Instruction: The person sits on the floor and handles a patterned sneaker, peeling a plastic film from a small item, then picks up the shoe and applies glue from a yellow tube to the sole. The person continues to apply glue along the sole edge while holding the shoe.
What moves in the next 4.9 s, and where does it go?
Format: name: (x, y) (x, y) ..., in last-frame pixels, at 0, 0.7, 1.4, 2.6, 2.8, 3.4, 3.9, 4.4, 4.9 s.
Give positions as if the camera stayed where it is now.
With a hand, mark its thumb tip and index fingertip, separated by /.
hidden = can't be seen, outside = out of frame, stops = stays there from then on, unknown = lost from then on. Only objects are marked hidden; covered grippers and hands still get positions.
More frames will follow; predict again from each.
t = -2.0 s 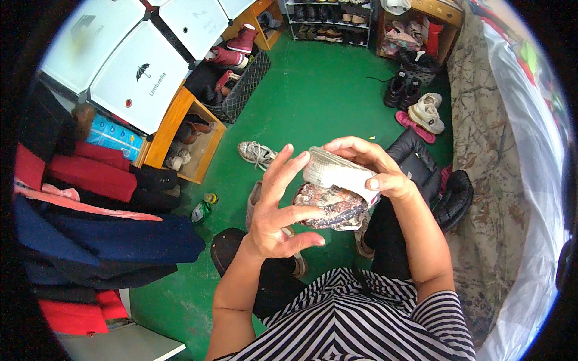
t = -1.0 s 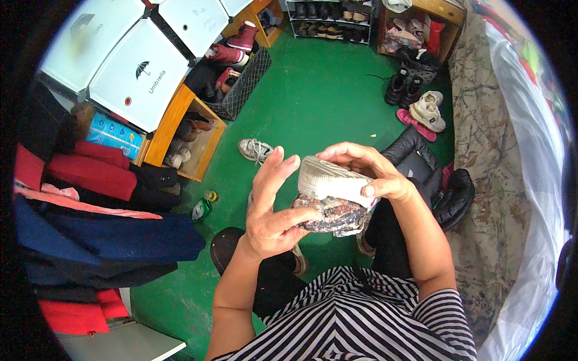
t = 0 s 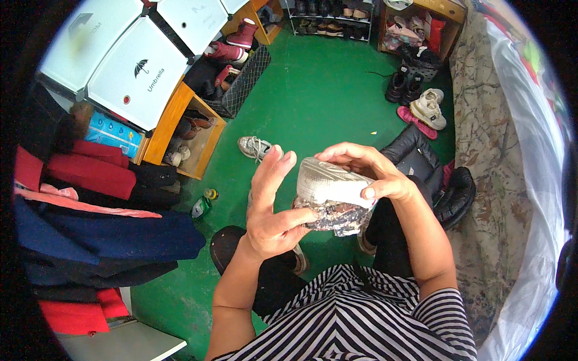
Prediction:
patterned sneaker with white sole: (335, 199) (332, 204) (331, 196) (372, 193) (375, 186) (376, 180) (362, 167) (335, 201) (329, 216)
left hand: (318, 219)/(313, 209) (315, 220)/(301, 201) (308, 214)/(292, 190) (321, 230)/(339, 178) (237, 192)/(309, 151) (263, 164)/(274, 167) (270, 148)/(309, 141) (308, 206)/(300, 135) (321, 230)/(313, 156)
right hand: (367, 198)/(320, 157) (370, 197)/(315, 158) (369, 178)/(320, 149) (376, 140)/(335, 143) (384, 132)/(346, 131) (402, 126)/(354, 125) (409, 121)/(357, 108) (378, 155)/(336, 147) (370, 181)/(325, 167)

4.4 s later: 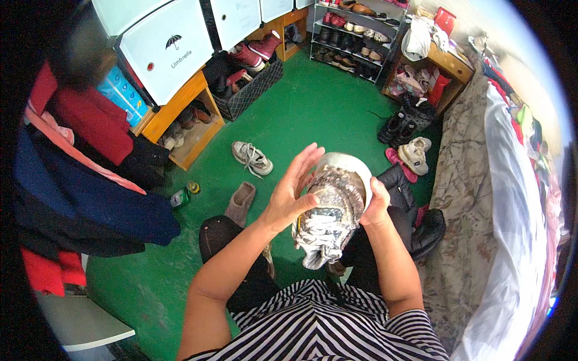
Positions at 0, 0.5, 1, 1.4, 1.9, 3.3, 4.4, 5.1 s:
patterned sneaker with white sole: (331, 208) (327, 217) (325, 201) (342, 186) (358, 177) (363, 175) (356, 210) (320, 174)
left hand: (317, 201)/(313, 146) (323, 225)/(324, 165) (290, 175)/(293, 138) (320, 185)/(309, 166) (325, 184)/(329, 190) (307, 178)/(312, 172) (323, 186)/(348, 201) (309, 176)/(306, 166)
right hand: (373, 177)/(337, 166) (366, 194)/(327, 179) (356, 184)/(332, 166) (365, 168)/(364, 151) (394, 166)/(384, 148) (411, 165)/(400, 148) (403, 169)/(349, 155) (337, 187)/(340, 163)

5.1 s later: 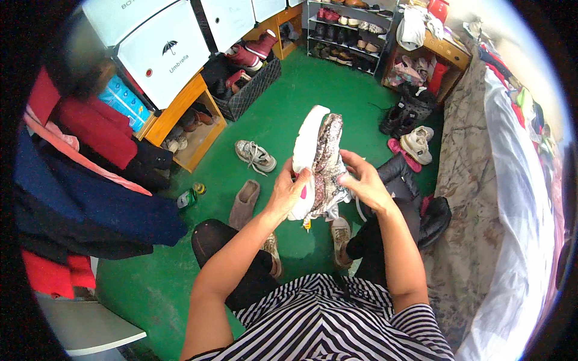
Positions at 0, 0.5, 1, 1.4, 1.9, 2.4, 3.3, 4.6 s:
patterned sneaker with white sole: (319, 165) (309, 161) (305, 160) (305, 160) (306, 161) (308, 163) (319, 167) (309, 161)
left hand: (307, 167)/(305, 159) (286, 160)/(300, 167) (275, 170)/(286, 153) (270, 172)/(294, 153) (263, 172)/(296, 147) (260, 172)/(296, 147) (272, 169)/(290, 138) (262, 148)/(281, 130)
right hand: (335, 176)/(338, 153) (330, 163)/(322, 160) (331, 168)/(322, 161) (333, 172)/(325, 163) (336, 177)/(326, 167) (341, 182)/(332, 170) (335, 179)/(328, 167) (324, 177)/(323, 171)

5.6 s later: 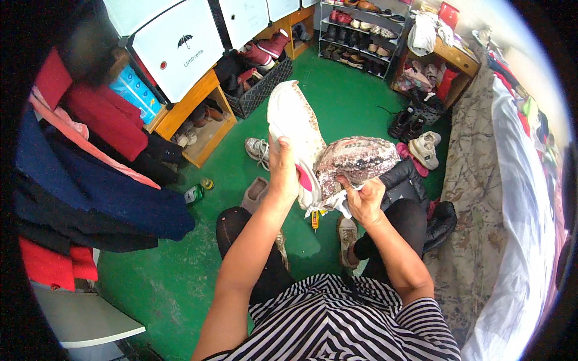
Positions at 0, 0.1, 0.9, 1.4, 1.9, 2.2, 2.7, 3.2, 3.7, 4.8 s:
patterned sneaker with white sole: (322, 159) (322, 160) (332, 155) (341, 143) (337, 139) (302, 134) (326, 156) (324, 159) (330, 169) (330, 179)
left hand: (277, 138)/(282, 119) (274, 137)/(281, 117) (278, 112)/(298, 109) (322, 162)/(292, 90) (335, 162)/(289, 96) (270, 132)/(265, 108) (303, 174)/(291, 109) (293, 182)/(285, 114) (300, 163)/(302, 129) (306, 153)/(328, 148)
right hand: (338, 179)/(341, 171) (339, 180)/(342, 171) (353, 181)/(353, 175) (356, 174)/(358, 159) (344, 178)/(350, 159) (380, 175)/(377, 159) (330, 193)/(340, 158) (331, 192)/(338, 159) (341, 189)/(353, 151) (338, 175)/(343, 156)

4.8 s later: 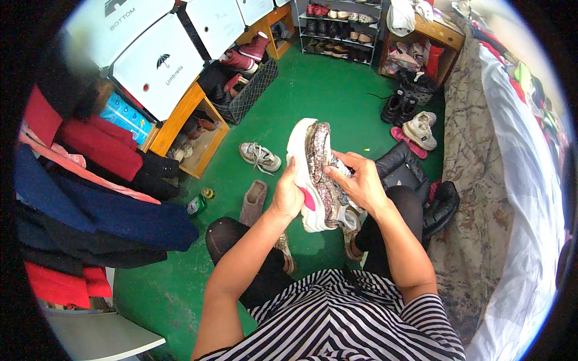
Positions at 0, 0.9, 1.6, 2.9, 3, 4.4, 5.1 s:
patterned sneaker with white sole: (320, 176) (317, 183) (314, 185) (313, 192) (313, 192) (277, 115) (282, 118)
left hand: (292, 154)/(314, 145) (283, 154)/(310, 146) (296, 160)/(307, 154) (300, 171)/(298, 148) (300, 170)/(298, 148) (230, 149)/(248, 137) (238, 149)/(253, 140)
right hand: (326, 171)/(331, 151) (317, 181)/(320, 157) (312, 182)/(314, 160) (319, 178)/(325, 155) (318, 177)/(325, 155) (363, 143)/(345, 149) (343, 155)/(334, 156)

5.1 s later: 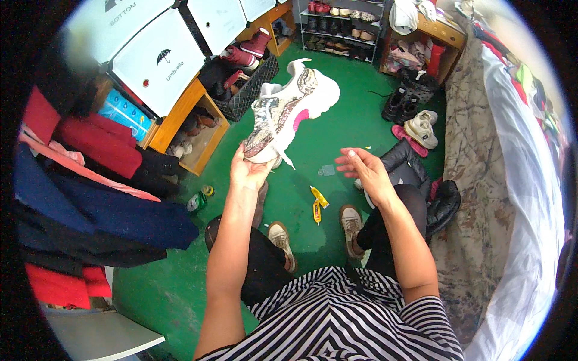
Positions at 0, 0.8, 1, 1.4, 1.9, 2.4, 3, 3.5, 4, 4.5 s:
patterned sneaker with white sole: (286, 114) (309, 141) (322, 155) (329, 164) (314, 159) (305, 159) (326, 176) (322, 169) (311, 168) (336, 171)
left hand: (241, 145)/(257, 135) (269, 139)/(275, 136) (289, 145)/(295, 144) (296, 152)/(302, 153) (285, 140)/(283, 136) (260, 130)/(267, 131) (281, 126)/(298, 134) (287, 126)/(306, 130) (272, 126)/(290, 130) (320, 163)/(319, 147)
right hand: (350, 152)/(341, 152) (337, 162)/(344, 143) (328, 173)/(326, 150) (324, 177)/(323, 165) (344, 158)/(348, 143) (339, 183)/(333, 161) (343, 163)/(342, 169) (339, 175)/(341, 170) (332, 179)/(333, 173) (340, 161)/(345, 162)

